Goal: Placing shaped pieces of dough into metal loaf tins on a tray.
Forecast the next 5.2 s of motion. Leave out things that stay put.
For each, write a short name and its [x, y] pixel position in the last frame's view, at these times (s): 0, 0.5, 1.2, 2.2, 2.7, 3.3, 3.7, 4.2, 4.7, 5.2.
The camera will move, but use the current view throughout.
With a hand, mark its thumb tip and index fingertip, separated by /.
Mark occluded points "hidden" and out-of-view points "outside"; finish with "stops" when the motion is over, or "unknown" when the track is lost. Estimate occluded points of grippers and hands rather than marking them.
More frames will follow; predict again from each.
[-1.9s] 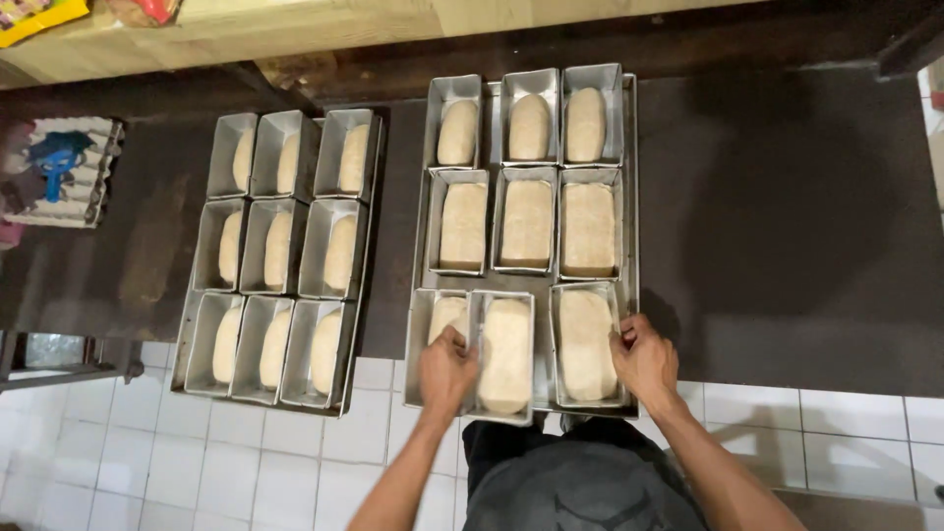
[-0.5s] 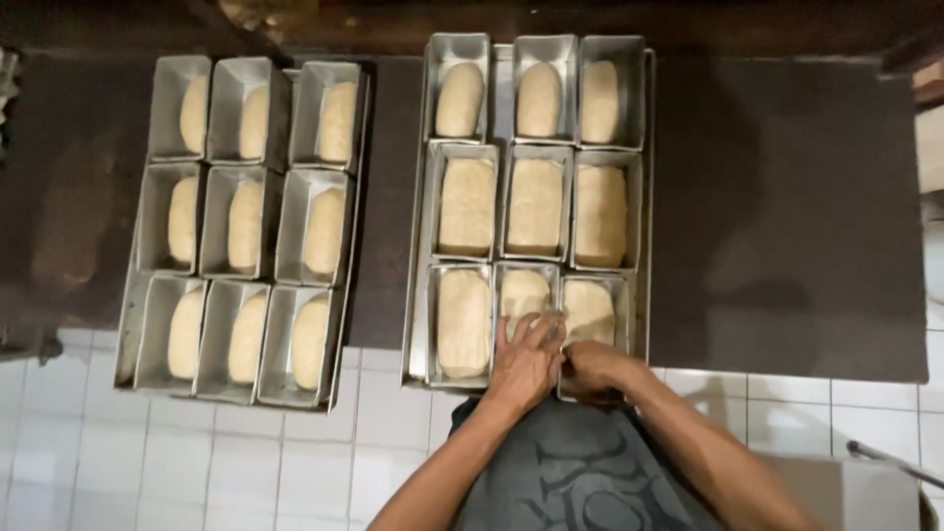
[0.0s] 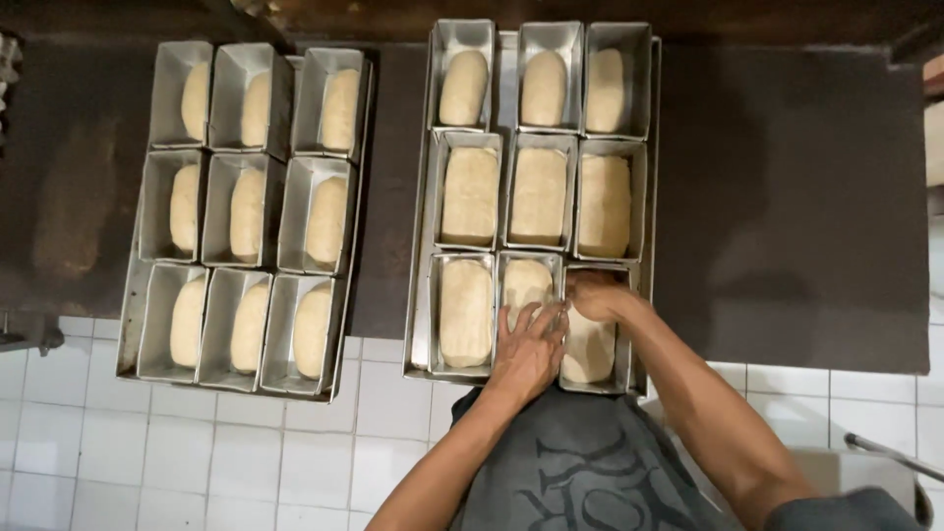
left hand: [561, 349]/[564, 321] [562, 366]/[566, 320] [560, 367]/[565, 319] [498, 324]/[505, 300] [495, 321]/[500, 297] [495, 320]/[501, 297] [495, 318]/[501, 300] [439, 307]/[426, 283] [430, 305]/[431, 295] [436, 312]/[432, 298]
right hand: [567, 298]/[564, 293] [569, 367]/[578, 360] [576, 292]/[579, 287] [524, 326]/[527, 318] [535, 293]/[542, 291] [531, 356]/[537, 353] [530, 300]/[531, 292] [504, 284]/[505, 284] [476, 311]/[486, 311] [470, 303]/[482, 293]

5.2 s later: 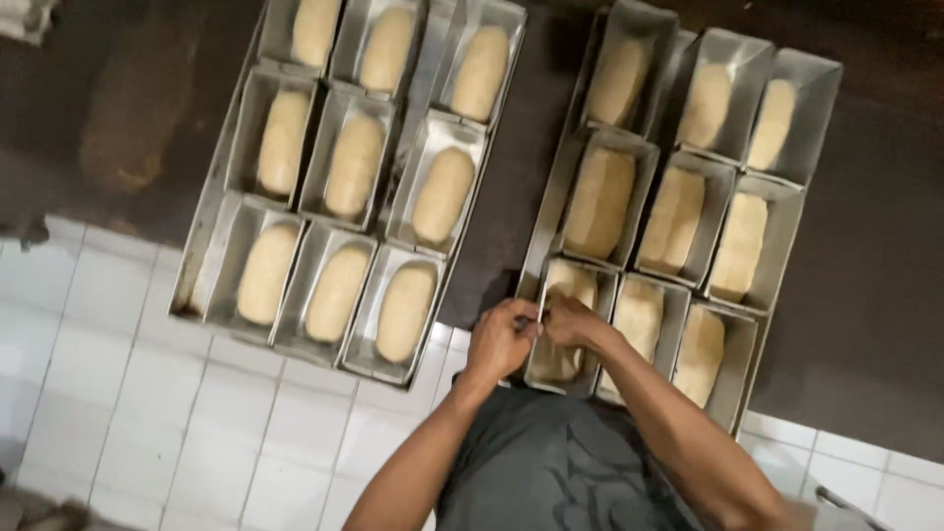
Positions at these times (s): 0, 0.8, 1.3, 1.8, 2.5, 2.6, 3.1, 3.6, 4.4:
right hand: [541, 312]/[551, 303] [550, 363]/[557, 360] [546, 332]/[547, 319] [551, 299]/[545, 301] [557, 301]/[554, 298] [554, 300]/[557, 301] [550, 316]/[561, 292] [559, 324]/[576, 301] [548, 310]/[559, 297]

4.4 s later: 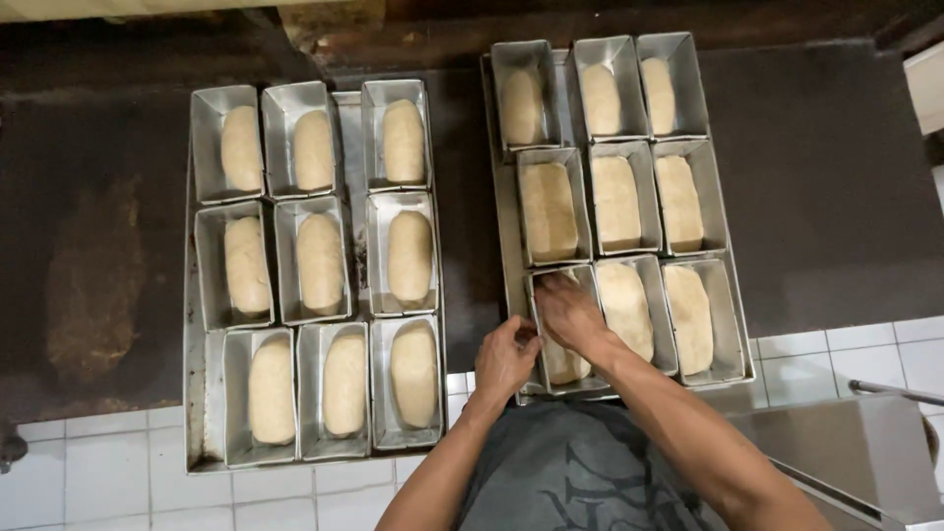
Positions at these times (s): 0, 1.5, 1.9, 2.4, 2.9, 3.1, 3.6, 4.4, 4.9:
metal loaf tin with dough: [569, 329] [569, 329] [569, 329] [569, 329] [569, 329] [569, 329] [569, 329] [550, 344] [594, 400]
metal loaf tin with dough: [634, 317] [634, 317] [634, 317] [634, 317] [634, 317] [634, 317] [634, 317] [616, 320] [564, 316]
metal loaf tin with dough: [702, 320] [702, 320] [702, 320] [702, 320] [702, 320] [702, 320] [702, 320] [696, 328] [677, 328]
left hand: [542, 339]/[530, 332] [612, 413]/[604, 364] [643, 415]/[640, 359] [658, 409]/[666, 359] [655, 409]/[667, 358] [654, 410]/[668, 359] [657, 402]/[673, 361] [583, 331]/[576, 331] [573, 364]/[565, 358]
right hand: [540, 312]/[544, 298] [607, 302]/[605, 289] [656, 308]/[637, 280] [654, 304]/[643, 282] [659, 305]/[665, 275] [655, 308]/[652, 284] [654, 298]/[644, 278] [656, 328]/[647, 318] [667, 311]/[662, 303]

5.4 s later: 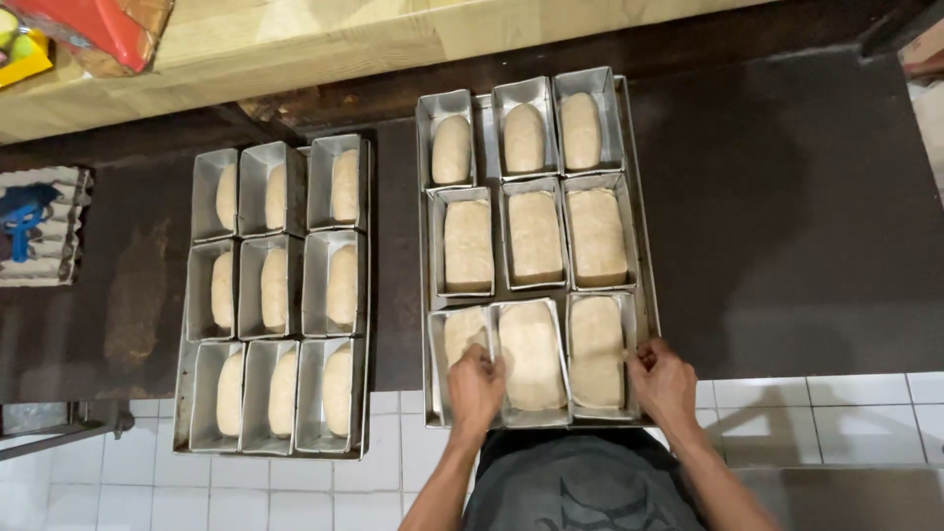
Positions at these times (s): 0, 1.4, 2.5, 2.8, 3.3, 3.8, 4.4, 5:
left hand: [500, 359]/[490, 364] [569, 413]/[580, 392] [564, 420]/[581, 391] [541, 436]/[560, 402] [513, 430]/[527, 395] [508, 439]/[526, 401] [508, 437]/[528, 405] [520, 435]/[526, 418]
right hand: [628, 351]/[643, 355] [602, 329]/[603, 303] [603, 332]/[606, 309] [593, 333]/[588, 311] [535, 333]/[529, 309] [548, 326]/[550, 305] [534, 328]/[527, 311] [481, 340]/[482, 331]

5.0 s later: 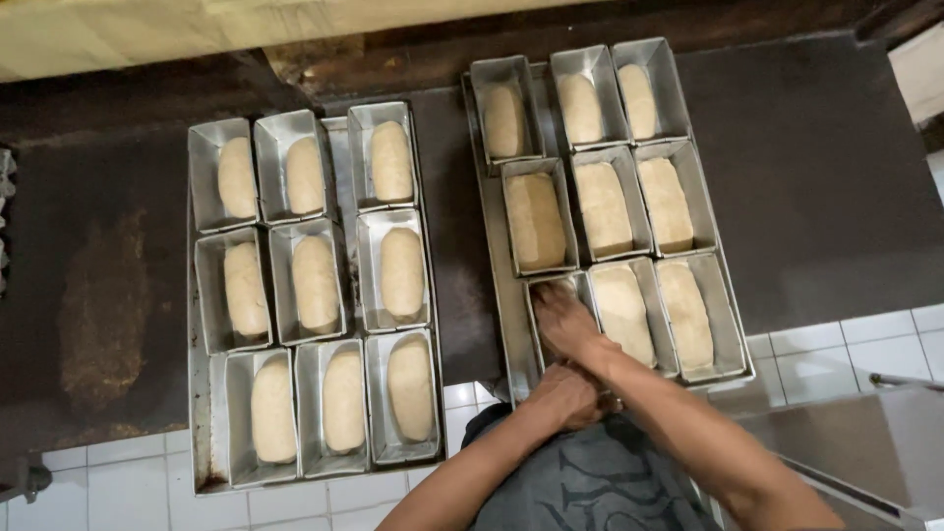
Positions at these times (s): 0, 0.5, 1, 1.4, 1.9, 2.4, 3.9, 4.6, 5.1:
left hand: [613, 404]/[606, 388] outside outside [599, 433]/[591, 391] [534, 348]/[527, 342] [537, 349]/[525, 345] [537, 344]/[528, 338] [532, 342]/[522, 335] [529, 336]/[518, 329]
right hand: [543, 316]/[542, 306] [558, 320]/[546, 303] [553, 314]/[551, 306] [552, 313]/[547, 300] [546, 357]/[548, 354] [541, 360]/[546, 351] [543, 354]/[539, 339] [561, 330]/[565, 330] [560, 373]/[561, 367]

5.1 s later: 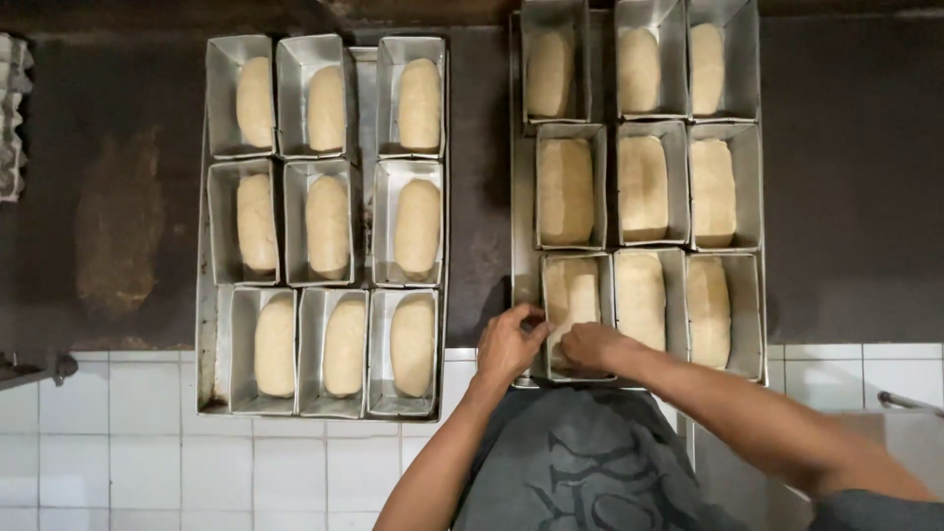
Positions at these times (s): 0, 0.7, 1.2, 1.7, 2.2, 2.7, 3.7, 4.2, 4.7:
left hand: [551, 324]/[540, 313] [554, 332]/[540, 324] [553, 324]/[543, 304] [621, 341]/[612, 316] [616, 344]/[608, 316] [614, 336]/[603, 311] [639, 334]/[644, 307] [675, 343]/[670, 297] [677, 348]/[678, 294]
right hand: [573, 356]/[575, 350] [549, 313]/[553, 307] [595, 285]/[590, 274] [617, 354]/[620, 348] [602, 281]/[606, 285] [632, 333]/[630, 330] [675, 309]/[668, 306] [661, 340]/[660, 333] [644, 298]/[648, 292]

